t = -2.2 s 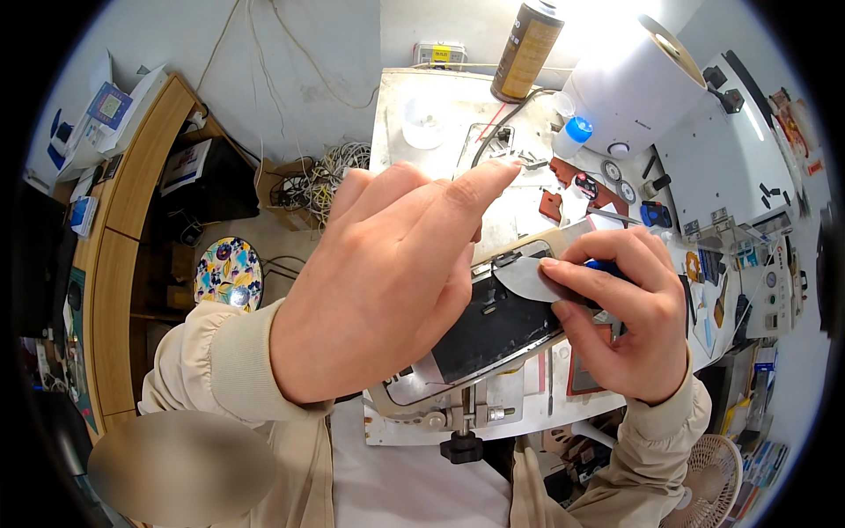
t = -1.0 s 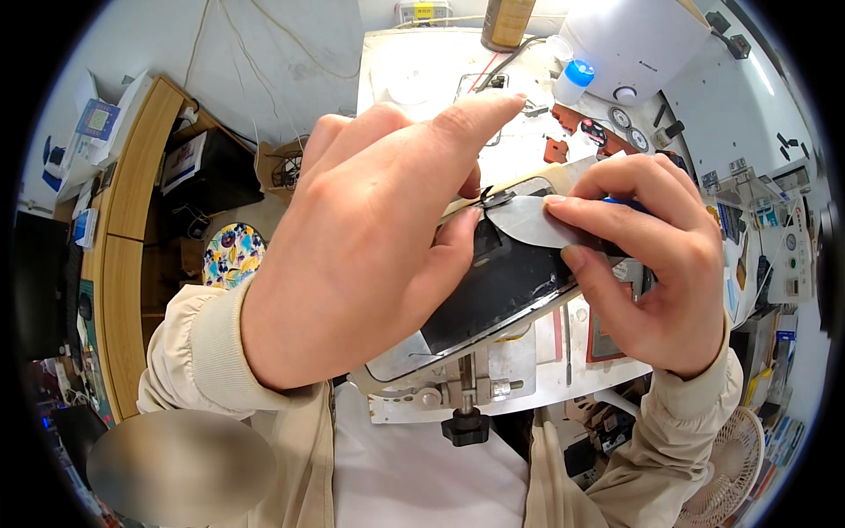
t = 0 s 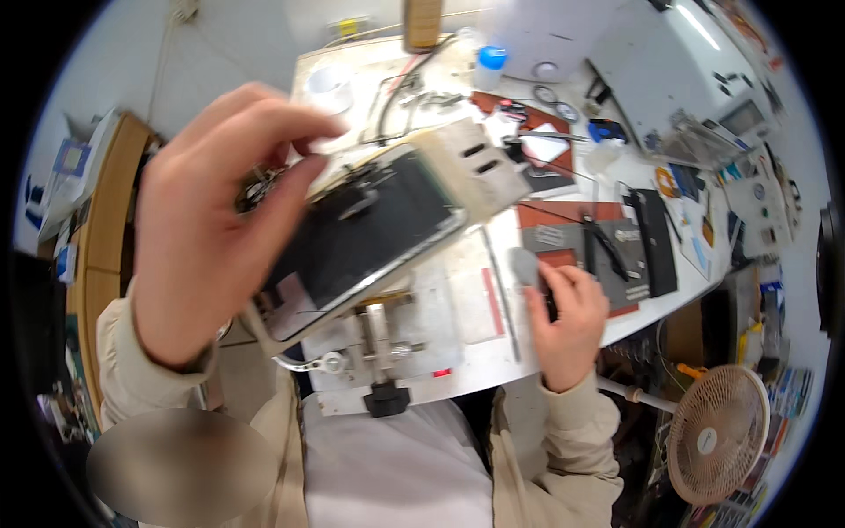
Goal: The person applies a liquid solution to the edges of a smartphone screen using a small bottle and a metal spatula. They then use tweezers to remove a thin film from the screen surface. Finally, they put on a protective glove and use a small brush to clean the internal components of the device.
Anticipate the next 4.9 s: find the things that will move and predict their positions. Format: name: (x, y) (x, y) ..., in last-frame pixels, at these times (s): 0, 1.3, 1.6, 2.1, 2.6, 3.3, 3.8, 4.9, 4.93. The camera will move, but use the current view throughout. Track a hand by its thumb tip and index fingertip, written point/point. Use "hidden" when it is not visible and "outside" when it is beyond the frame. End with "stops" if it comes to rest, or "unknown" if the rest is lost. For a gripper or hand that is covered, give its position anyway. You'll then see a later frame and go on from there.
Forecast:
slim metal blade tool: hidden hidden hidden (660, 256) (651, 298) (534, 143) (455, 175) (414, 168) (415, 166)
left hand: (293, 167)/(318, 124) (154, 243)/(156, 254) (149, 236)/(163, 250) (152, 234)/(164, 233) (206, 247)/(211, 226) (333, 199)/(373, 95) (325, 185)/(386, 100) stops
right hand: (531, 294)/(547, 268) (579, 286)/(582, 271) (662, 295)/(665, 287) (662, 270)/(666, 270) (675, 302)/(680, 283) (554, 174)/(537, 149) (516, 193)/(487, 166) (482, 177)/(449, 155) (482, 176)/(450, 154)

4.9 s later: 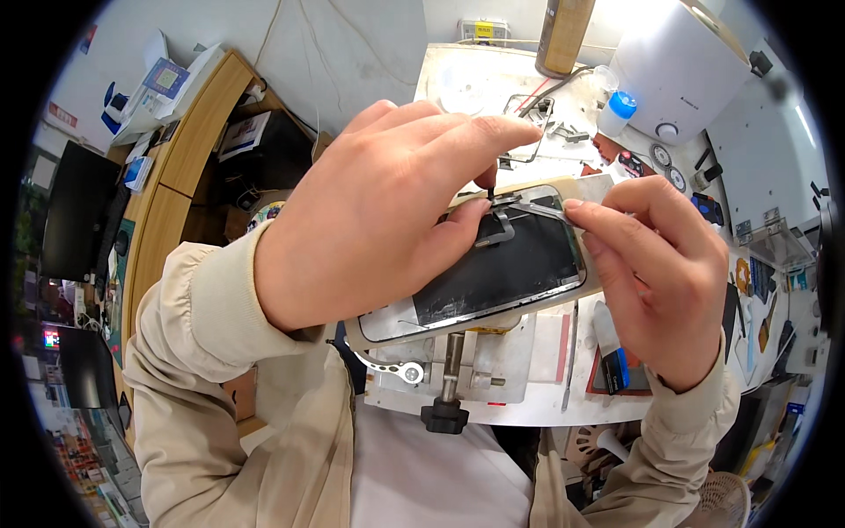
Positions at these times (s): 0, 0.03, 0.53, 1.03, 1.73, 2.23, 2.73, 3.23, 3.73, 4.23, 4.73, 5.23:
slim metal blade tool: (557, 215) (558, 214) (558, 213) (557, 211) (557, 210) (559, 209) (607, 216) (643, 311) (637, 330) stops
left hand: (454, 193)/(541, 131) (454, 192)/(540, 130) (452, 192)/(536, 126) (454, 190)/(538, 128) (453, 190)/(537, 128) (459, 191)/(546, 128) (452, 188)/(536, 124) (449, 213)/(502, 122) (449, 210)/(498, 121) (437, 218)/(490, 127) (437, 217)/(492, 126) (460, 214)/(492, 125)
right hand: (605, 237)/(585, 208) (605, 236)/(585, 207) (606, 233)/(584, 206) (605, 233)/(580, 205) (605, 232)/(580, 204) (606, 231)/(581, 202) (651, 241)/(640, 212) (656, 315)/(660, 300) (553, 194)/(543, 169) (551, 186)/(527, 162) (533, 202)/(496, 151) (516, 198)/(490, 150)

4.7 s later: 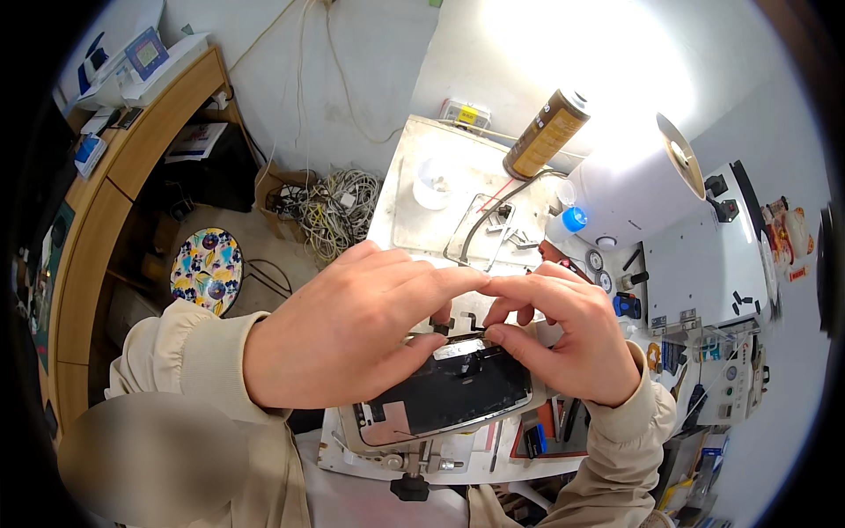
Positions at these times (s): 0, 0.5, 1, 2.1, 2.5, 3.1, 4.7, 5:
long metal tweezers: (594, 309) (594, 309) (594, 309) (594, 309) (594, 309) (580, 294) (554, 352) (559, 369)
left hand: (421, 338)/(490, 279) (439, 336)/(482, 265) (434, 329)/(475, 255) (426, 321)/(456, 317) (423, 300)/(442, 299) (341, 266)/(337, 270) unknown
right hand: (499, 332)/(482, 290) (486, 328)/(474, 285) (469, 331)/(464, 277) (596, 396)/(600, 398) (507, 422)/(514, 422) (585, 299)/(585, 301) (513, 353)/(520, 333) (511, 368)/(522, 348)

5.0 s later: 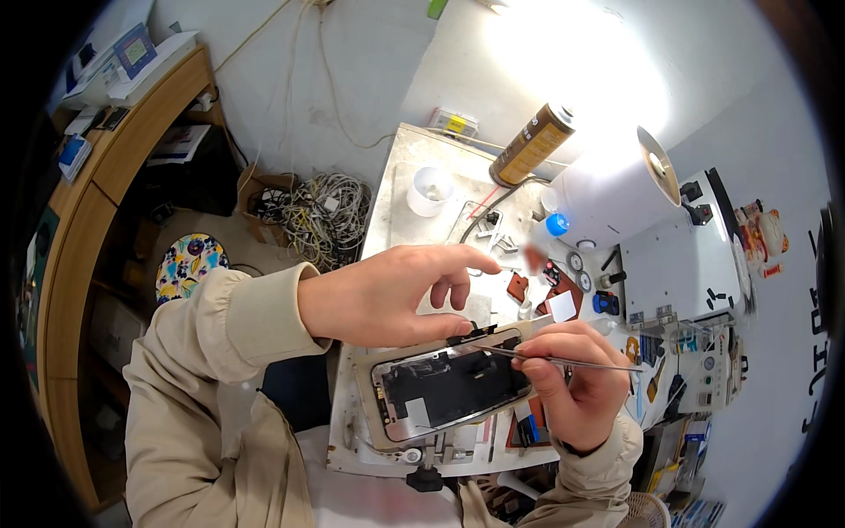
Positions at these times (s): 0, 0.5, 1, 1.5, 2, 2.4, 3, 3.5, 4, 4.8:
long metal tweezers: (561, 360) (535, 358) (530, 362) (568, 430) (581, 395) (561, 373) (557, 380) stops
curved silver locking lever: (395, 455) (395, 455) (395, 455) (395, 455) (395, 455) (392, 456) (375, 452) (370, 452) (381, 452) (389, 451)
left hand: (463, 331)/(499, 270) (463, 331)/(498, 273) (462, 330)/(498, 270) (463, 383)/(469, 363) (295, 361)/(290, 372) (325, 432)/(325, 400) (286, 428)/(287, 408) (278, 428)/(287, 374) (295, 426)/(298, 373) (299, 383)/(300, 379)
right hand: (514, 363)/(523, 345) (493, 362)/(498, 344) (483, 368)/(488, 346) (525, 425)/(541, 392) (588, 397)/(594, 379) (560, 396)/(565, 370) (525, 449)/(522, 442) (532, 456)/(528, 450) (539, 449)/(527, 444) (606, 367)/(599, 349)

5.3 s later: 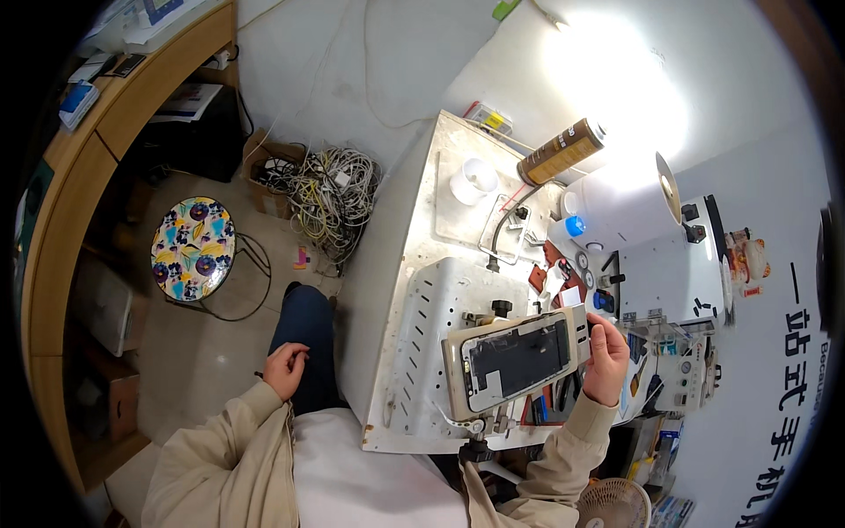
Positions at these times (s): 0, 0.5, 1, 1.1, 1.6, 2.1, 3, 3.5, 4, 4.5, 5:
black smartphone screen: (516, 360) (517, 367) (515, 368) (515, 370) (515, 368) (513, 362) (505, 340) (498, 334) (503, 337) (524, 364) (523, 364)
beige rotating screen holder with black knob: (522, 360) (522, 368) (520, 368) (520, 370) (520, 368) (518, 360) (510, 340) (505, 334) (507, 348) (510, 381) (512, 382)
curved silver locking lever: (461, 424) (461, 424) (461, 424) (461, 424) (461, 424) (461, 424) (461, 424) (461, 423) (463, 444) (440, 453) (442, 423)
left hand: (301, 353)/(305, 350) (302, 355)/(306, 353) (300, 352)/(306, 348) (300, 353)/(306, 348) (301, 353)/(307, 348) (300, 350)/(306, 346) (297, 345)/(303, 341) (399, 394)/(414, 377) (414, 438)/(421, 438) (405, 431)/(406, 430) (390, 388)/(387, 384)
right hand: (597, 328)/(588, 316) (599, 329)/(587, 317) (597, 332)/(582, 322) (596, 333)/(582, 324) (597, 330)/(583, 321) (598, 325)/(587, 310) (595, 314)/(581, 301) (591, 312)/(576, 302) (552, 407)/(549, 403) (431, 463)/(461, 469) (440, 467)/(470, 469)

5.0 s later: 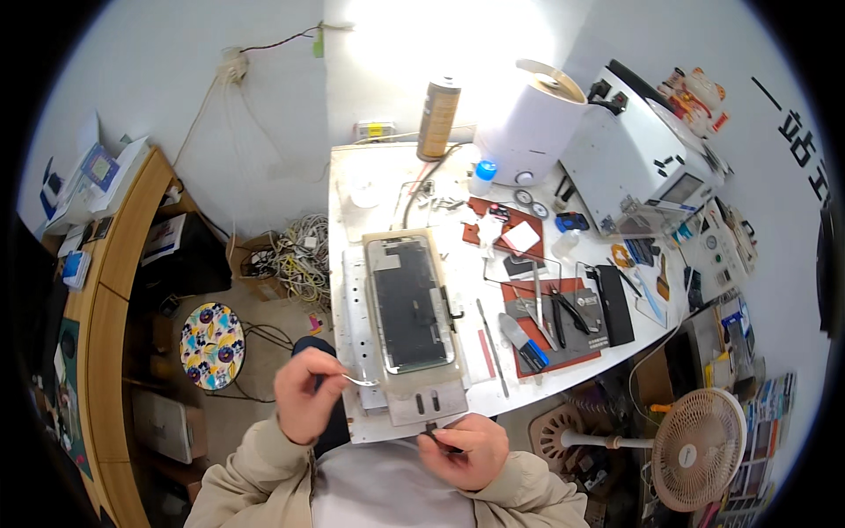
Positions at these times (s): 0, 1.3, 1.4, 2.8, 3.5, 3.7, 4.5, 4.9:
gray striped knit glove: (642, 251) (642, 251) (642, 251) (681, 242) (528, 523) (430, 521) (271, 472) hidden
left hand: (346, 377)/(339, 373) (308, 403)/(285, 380) (307, 404)/(283, 382) (330, 430)/(298, 412) (454, 494)/(457, 454) (416, 496)/(393, 454) (271, 472)/(272, 461) (271, 481)/(263, 473)
right hand: (417, 439)/(436, 432) (658, 327)/(659, 325) (656, 328)/(656, 325) (702, 237)/(700, 239) (598, 463)/(591, 454) (467, 473)/(457, 476) (285, 437)/(281, 434) (255, 442)/(240, 429)

